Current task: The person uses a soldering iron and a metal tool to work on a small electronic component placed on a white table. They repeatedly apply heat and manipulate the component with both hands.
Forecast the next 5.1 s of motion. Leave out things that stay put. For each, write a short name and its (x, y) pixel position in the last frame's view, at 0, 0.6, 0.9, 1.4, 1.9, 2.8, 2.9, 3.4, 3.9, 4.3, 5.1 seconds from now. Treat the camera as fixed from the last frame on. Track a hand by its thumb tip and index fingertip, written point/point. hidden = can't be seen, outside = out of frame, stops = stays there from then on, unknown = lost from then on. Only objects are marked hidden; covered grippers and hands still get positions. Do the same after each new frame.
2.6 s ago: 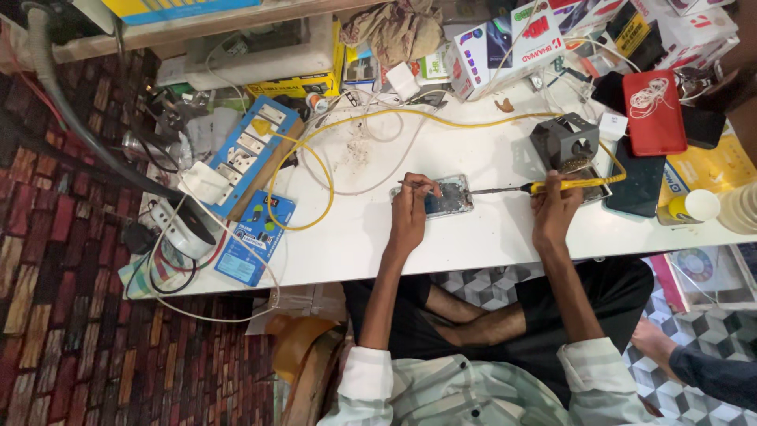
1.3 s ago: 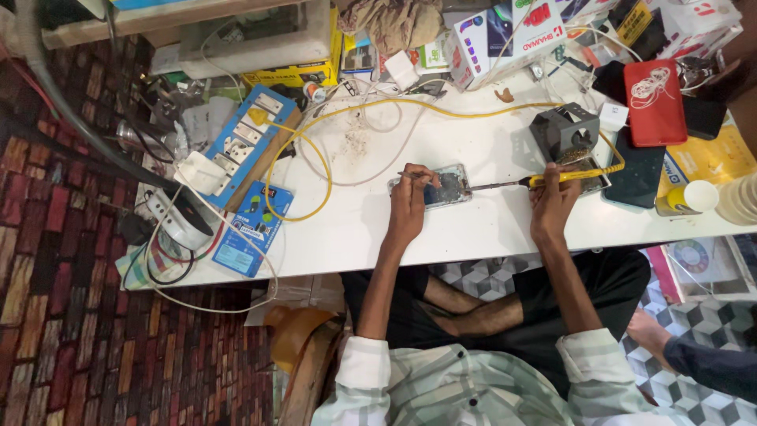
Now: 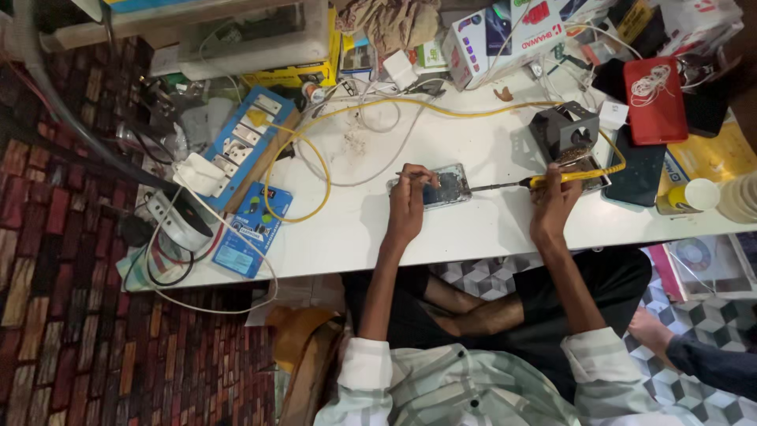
right hand: (554, 166)/(555, 172) (561, 164)/(557, 171) (559, 163)/(551, 173) (551, 165)/(545, 176) stops

